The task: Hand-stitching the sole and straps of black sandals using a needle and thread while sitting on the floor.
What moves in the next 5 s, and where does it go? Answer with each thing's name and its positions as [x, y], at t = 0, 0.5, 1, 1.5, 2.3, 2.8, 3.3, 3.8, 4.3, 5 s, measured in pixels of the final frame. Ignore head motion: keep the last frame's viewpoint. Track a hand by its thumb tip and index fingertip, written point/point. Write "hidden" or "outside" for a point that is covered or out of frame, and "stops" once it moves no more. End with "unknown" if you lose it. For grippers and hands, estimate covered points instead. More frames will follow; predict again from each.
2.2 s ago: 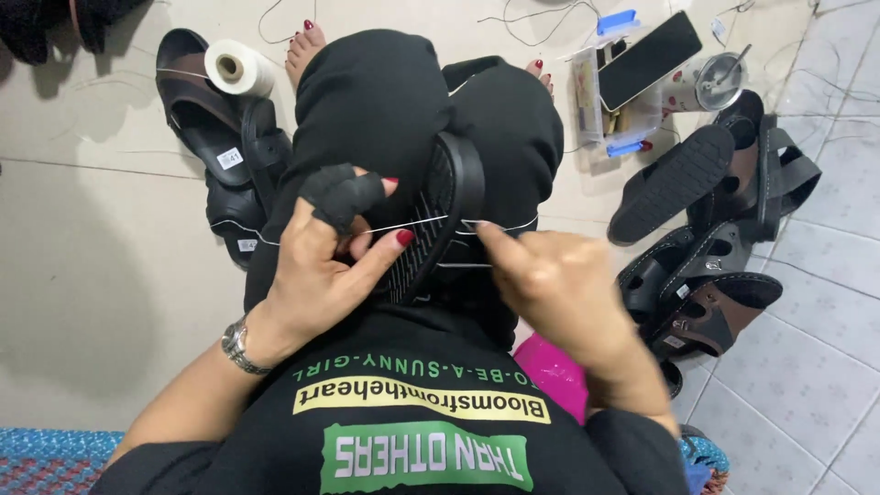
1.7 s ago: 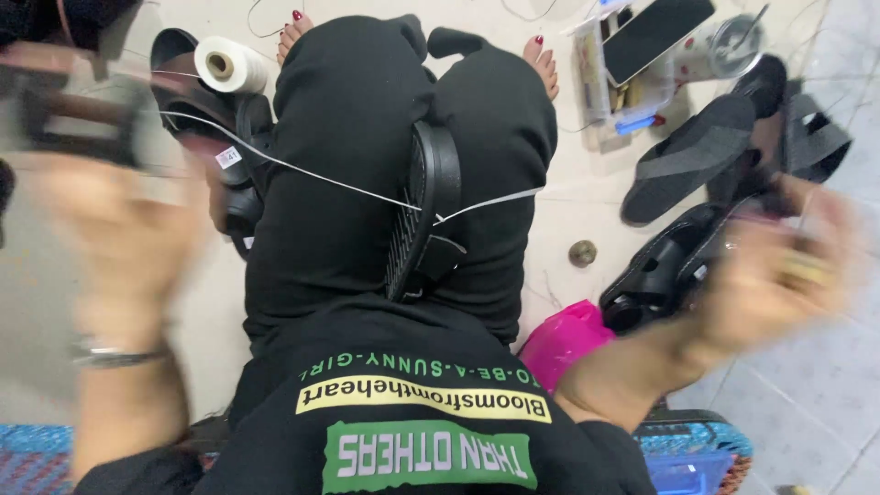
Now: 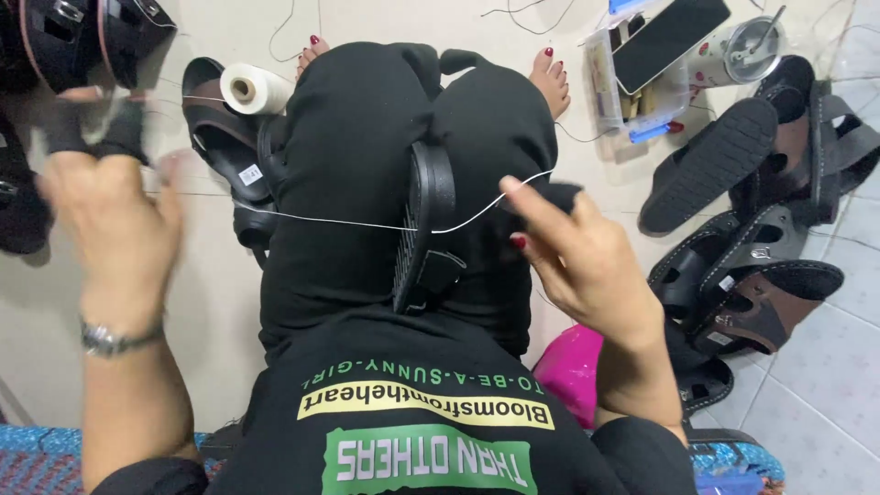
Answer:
wooden-handled stitching awl: [553, 227] [526, 251] [590, 244] [619, 139] [510, 236] [462, 228] [468, 224] [475, 217] [479, 225] [566, 282]
white stitching thread: [413, 230] [409, 246] [468, 233] [413, 230] [403, 238] [403, 238] [424, 223] [393, 207] [398, 227] [430, 221]
left hand: [190, 188]/[158, 185] [388, 314]/[405, 279] [407, 260]/[408, 198] [255, 271]/[240, 281] [418, 272]/[423, 163] [422, 269]/[418, 165] [406, 250]/[407, 221] [381, 218]/[387, 202] [391, 251]/[391, 219] [421, 253]/[386, 191]
right hand: [513, 245]/[500, 185] [474, 277]/[480, 206] [621, 208]/[603, 227] [572, 165]/[597, 107] [508, 254]/[458, 222] [477, 252]/[433, 218] [470, 228]/[458, 212] [473, 221]/[446, 208] [482, 230]/[450, 215] [557, 306]/[547, 241]

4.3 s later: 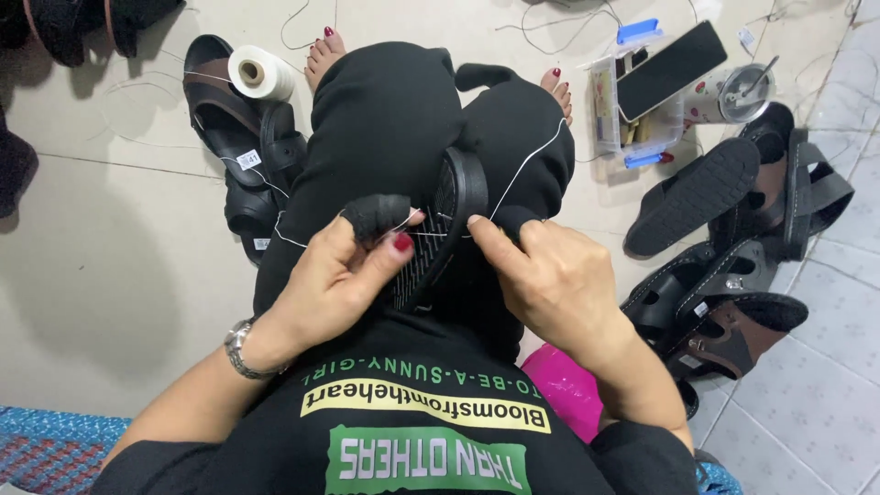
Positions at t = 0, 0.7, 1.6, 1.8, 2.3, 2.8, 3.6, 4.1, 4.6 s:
black sandal: [444, 227] [459, 219] [459, 233] [459, 233] [459, 233] [459, 233] [448, 181] [444, 198] [450, 194]
wooden-handled stitching awl: [502, 231] [580, 294] [505, 242] [823, 283] [571, 267] [607, 210] [470, 201] [509, 236] [509, 233]
white stitching thread: [419, 224] [452, 222] [457, 226] [457, 225] [442, 234] [478, 218] [405, 218] stops
left hand: [414, 248]/[416, 216] [439, 253]/[416, 188] [408, 235]/[396, 188] [189, 145]/[141, 124] [413, 310]/[433, 298] [441, 238]/[388, 234] [424, 246]/[410, 242] [408, 245]/[392, 119] [428, 239]/[446, 145]
right hand: [504, 236]/[475, 219] [567, 318]/[566, 254] [532, 213]/[508, 190] [808, 223]/[830, 256] [521, 272]/[527, 261] [573, 200]/[556, 208] [448, 193]/[472, 121] [501, 239]/[464, 213] [507, 240]/[464, 210]

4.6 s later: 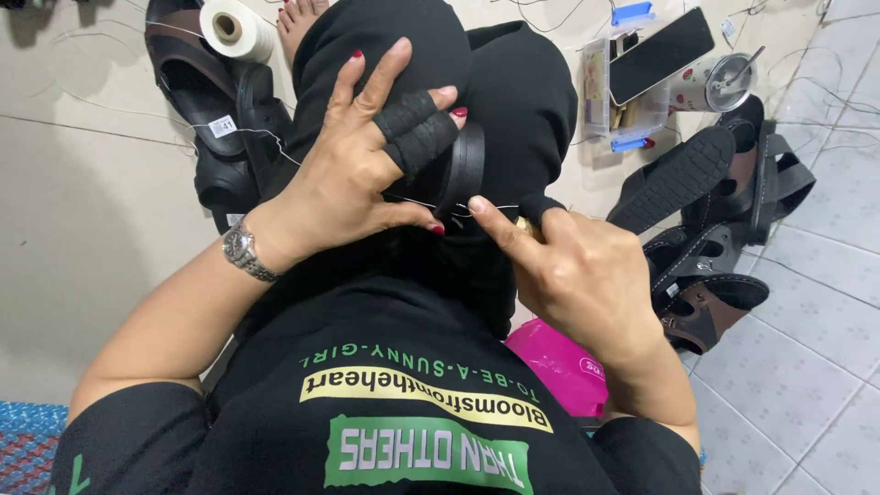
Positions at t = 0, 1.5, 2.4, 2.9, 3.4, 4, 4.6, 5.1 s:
black sandal: [458, 179] [459, 175] [459, 175] [459, 175] [459, 175] [463, 193] [470, 187] [471, 196]
wooden-handled stitching awl: [523, 223] [581, 274] [744, 274] [582, 225] [563, 233] [518, 231] [496, 231] [574, 303]
white stitching thread: [415, 202] [457, 208] [440, 196] [472, 217] [438, 215] [438, 215] [448, 207] [466, 230]
left hand: [431, 225]/[460, 126] [427, 236]/[396, 135] [235, 126]/[194, 159] [436, 228]/[397, 210] [215, 121]/[168, 129] [451, 239]/[467, 153] [432, 244]/[439, 213] [448, 241]/[422, 190]
right hand: [519, 230]/[478, 196] [514, 281]/[551, 227] [706, 248]/[747, 224] [571, 222]/[553, 229] [548, 237]/[532, 201] [516, 238]/[482, 209] [496, 235]/[496, 224] [562, 323]/[540, 271]

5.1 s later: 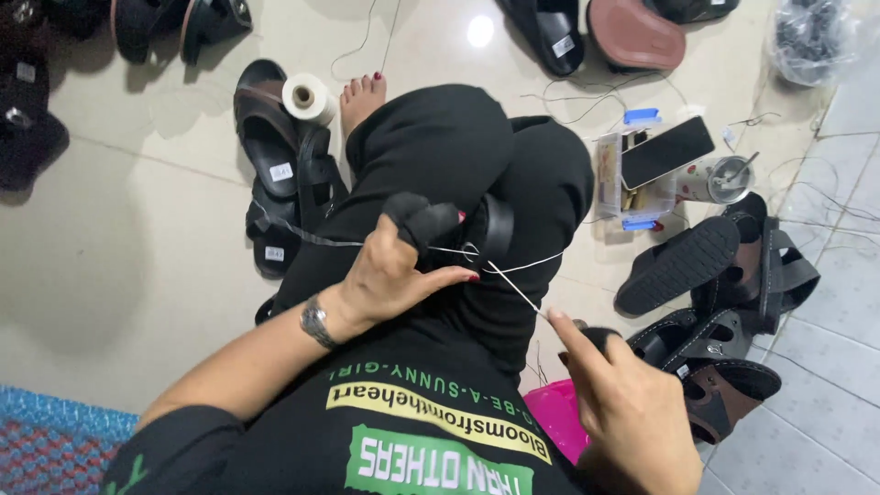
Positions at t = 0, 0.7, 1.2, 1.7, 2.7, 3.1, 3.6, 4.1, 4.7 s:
black sandal: [487, 237] [475, 221] [477, 232] [471, 222] [471, 222] [472, 232] [473, 237] [481, 224] [475, 238]
wooden-handled stitching awl: [575, 334] [524, 285] [518, 304] [831, 394] [578, 236] [529, 267] [509, 257] [501, 252] [568, 317]
white stitching thread: [481, 261] [478, 259] [486, 254] [470, 252] [461, 251] [447, 253] [447, 253] [458, 252] [483, 260]
left hand: [465, 269]/[448, 221] [474, 244]/[474, 210] [458, 261]/[473, 204] [202, 98]/[179, 123] [347, 289]/[315, 289] [446, 277]/[463, 187] [457, 275]/[473, 206] [441, 256]/[454, 238] [465, 266]/[474, 196]
right hand: [563, 353]/[546, 302] [479, 279]/[481, 275] [524, 300]/[508, 266] [822, 370]/[827, 386] [545, 224]/[557, 215] [517, 280]/[494, 245] [509, 275]/[482, 239] [502, 257]/[500, 245] [558, 328]/[541, 283]

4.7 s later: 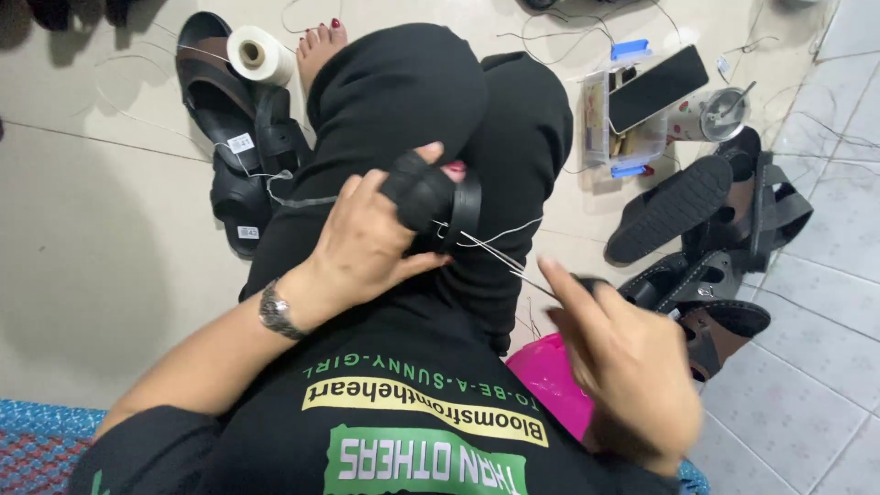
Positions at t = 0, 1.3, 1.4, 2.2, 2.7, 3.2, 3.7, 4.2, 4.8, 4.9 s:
black sandal: [461, 213] [464, 200] [464, 200] [464, 200] [464, 200] [464, 200] [462, 192] [452, 193] [447, 204] [443, 193]
wooden-handled stitching awl: [567, 300] [523, 266] [740, 296] [574, 227] [566, 237] [520, 235] [489, 225] [468, 223] [520, 278] [505, 279]
white stitching thread: [470, 239] [459, 236] [454, 232] [466, 237] [441, 234] [441, 234] [438, 228] [430, 222] [448, 253] [443, 264]
left hand: [451, 246]/[453, 169] [425, 232]/[434, 185] [302, 177]/[290, 178] [441, 244]/[386, 240] [225, 157]/[197, 141] [438, 253]/[462, 168] [425, 239]/[414, 194] [431, 243]/[417, 220] [438, 252]/[418, 229] [438, 248]/[424, 219]
right hand: [557, 312]/[535, 264] [522, 245]/[519, 236] [701, 256]/[713, 250] [568, 215]/[550, 231] [554, 251]/[541, 209] [513, 252]/[480, 216] [483, 236]/[481, 206] [475, 233]/[463, 217] [470, 297]/[478, 287] [461, 308]/[469, 299]

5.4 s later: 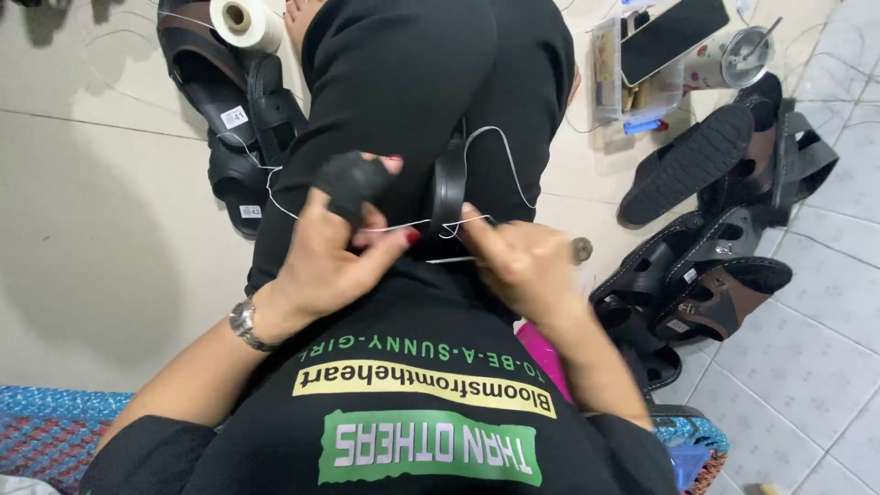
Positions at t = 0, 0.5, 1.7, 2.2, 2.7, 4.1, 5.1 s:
black sandal: [447, 190] [447, 190] [447, 190] [465, 130] [476, 113] stops
wooden-handled stitching awl: [481, 258] [592, 258] [545, 184] [491, 230] [555, 238] [484, 218] [535, 269]
white stitching thread: [443, 226] [443, 225] [439, 239] [340, 262] [340, 262] [443, 204] [472, 240]
left hand: [411, 233]/[400, 164] [171, 149]/[123, 130] [360, 314]/[308, 327] [438, 235]/[432, 229] [126, 124]/[64, 88] [427, 220]/[427, 200] [452, 228]/[418, 203]
right hand: [483, 235]/[469, 212] [574, 241]/[565, 220] [512, 168]/[523, 176] [443, 204]/[482, 219] [544, 235]/[531, 197] [481, 220]/[481, 207] [490, 289]/[494, 274]

